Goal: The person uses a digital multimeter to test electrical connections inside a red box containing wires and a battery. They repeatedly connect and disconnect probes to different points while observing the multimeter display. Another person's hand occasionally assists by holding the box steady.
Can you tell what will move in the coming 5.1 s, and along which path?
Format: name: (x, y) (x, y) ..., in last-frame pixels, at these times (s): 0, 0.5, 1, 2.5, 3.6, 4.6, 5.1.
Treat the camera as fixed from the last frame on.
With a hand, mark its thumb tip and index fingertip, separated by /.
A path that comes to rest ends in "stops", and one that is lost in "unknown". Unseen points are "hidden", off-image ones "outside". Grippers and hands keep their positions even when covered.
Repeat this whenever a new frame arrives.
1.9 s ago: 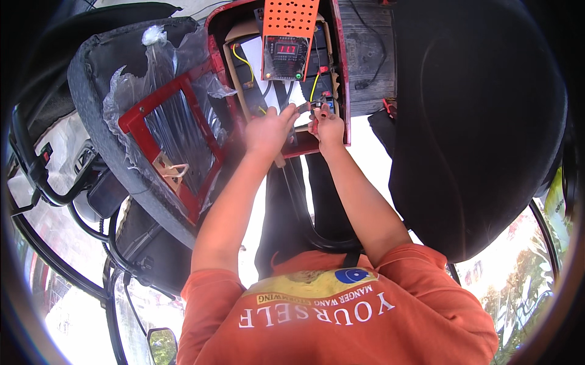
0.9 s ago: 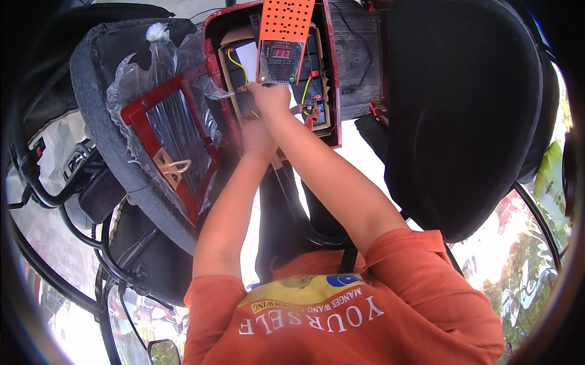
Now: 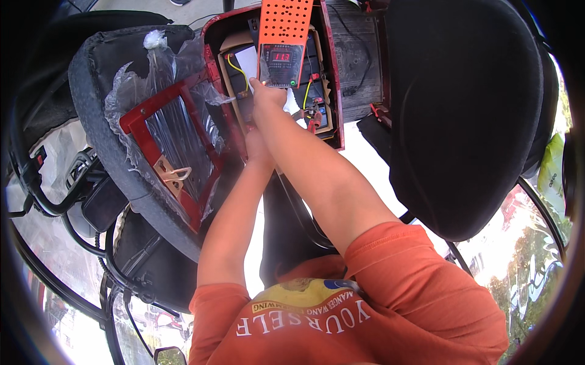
left hand: (280, 131)/(278, 128) (278, 132)/(277, 130) (277, 137)/(275, 140) (277, 139)/(274, 142) stops

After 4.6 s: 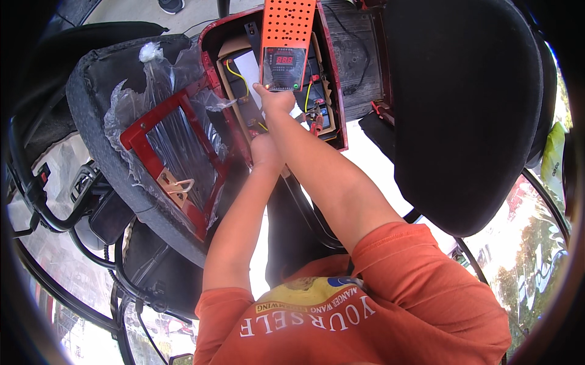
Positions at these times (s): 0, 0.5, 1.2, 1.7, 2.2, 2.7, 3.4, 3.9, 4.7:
black clamp with wooden-handled probe: (285, 171) (285, 171) (284, 171) (283, 169) (282, 171) (276, 172) (268, 171) (268, 171) (254, 152)
left hand: (282, 143)/(279, 149) (282, 144)/(279, 149) (286, 141)/(279, 147) (291, 129)/(288, 121) (305, 144)/(299, 121) (296, 142)/(290, 114) (297, 141)/(291, 116) (277, 140)/(272, 122) (238, 135)/(230, 128)
right hand: (254, 86)/(268, 96) (255, 88)/(268, 96) (255, 87)/(267, 96) (313, 120)/(325, 109) (326, 118)/(327, 115) stops

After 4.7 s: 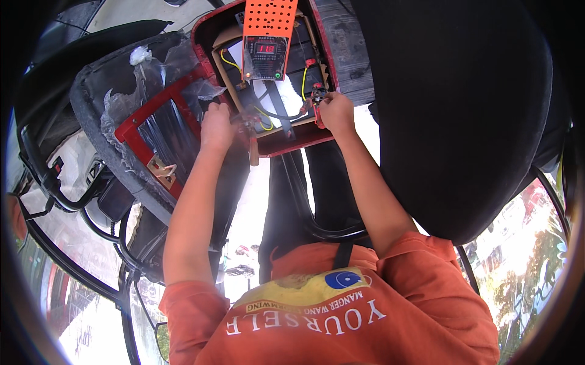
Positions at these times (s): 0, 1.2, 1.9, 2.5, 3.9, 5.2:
black clamp with wooden-handled probe: (250, 137) (251, 124) (257, 138) (256, 124) (231, 127) (236, 131)
left hand: (235, 121)/(227, 114) (252, 112)/(246, 115) (266, 110)/(255, 101) (246, 117)/(240, 116) (284, 114)/(278, 101) (287, 118)/(274, 103)

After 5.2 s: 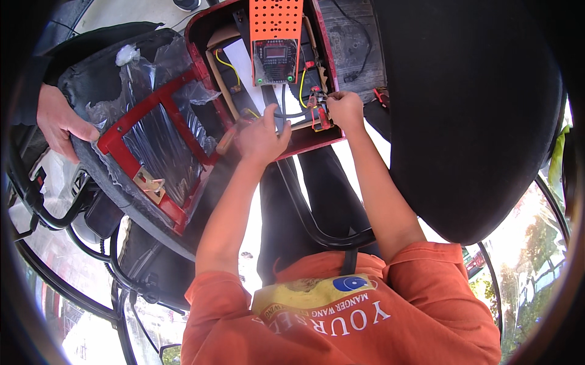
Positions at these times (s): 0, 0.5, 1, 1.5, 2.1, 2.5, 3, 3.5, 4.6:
black clamp with wooden-handled probe: (230, 137) (231, 137) (232, 136) (231, 138) (232, 136) (232, 139) (237, 137) (243, 133) (245, 136)
left hand: (284, 123)/(270, 107) (282, 121)/(272, 106) (285, 119)/(278, 108) (289, 121)/(279, 109) (293, 121)/(281, 108) (287, 122)/(285, 106) (303, 135)/(283, 125) (307, 129)/(295, 117) (303, 119)/(291, 114)
right hand: (330, 99)/(330, 100) (329, 100)/(329, 100) (328, 98)/(331, 98) (328, 100)/(330, 100) (327, 102)/(328, 100) (326, 100)/(326, 99) (328, 103)/(324, 103) (323, 105)/(320, 103) (268, 105)/(284, 80)

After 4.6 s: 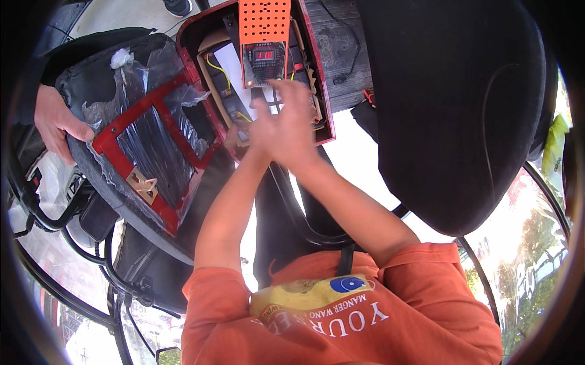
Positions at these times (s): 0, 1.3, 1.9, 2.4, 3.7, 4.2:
orange battery tester with digital display: (264, 42) (273, 36) stops
left hand: (293, 119)/(281, 115) (302, 122)/(294, 124) (296, 122)/(291, 117) stops
right hand: (257, 105)/(273, 81) (243, 84)/(259, 92) (248, 82)/(273, 87) (250, 79)/(268, 83) (248, 76)/(263, 81) (249, 76)/(263, 84)

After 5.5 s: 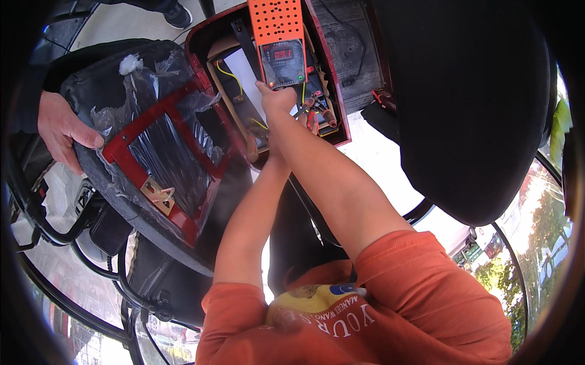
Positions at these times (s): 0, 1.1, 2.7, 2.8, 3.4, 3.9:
orange battery tester with digital display: (279, 41) (276, 41) (278, 34) (277, 34) (284, 6) outside
red clamp with wooden-handled probe: (311, 118) (309, 118) hidden hidden (319, 116) (302, 91)
black clamp with wooden-handled probe: (253, 142) (253, 142) (253, 142) (253, 142) (253, 142) (293, 75)
left hand: (307, 123)/(301, 121) (306, 124)/(301, 120) (313, 130)/(300, 125) (312, 129)/(299, 125) (325, 127)/(312, 121) (305, 98)/(295, 104)
right hand: (258, 84)/(273, 91) (257, 84)/(271, 92) (261, 63)/(310, 33) (260, 63)/(309, 33) (268, 30)/outside (260, 12)/outside

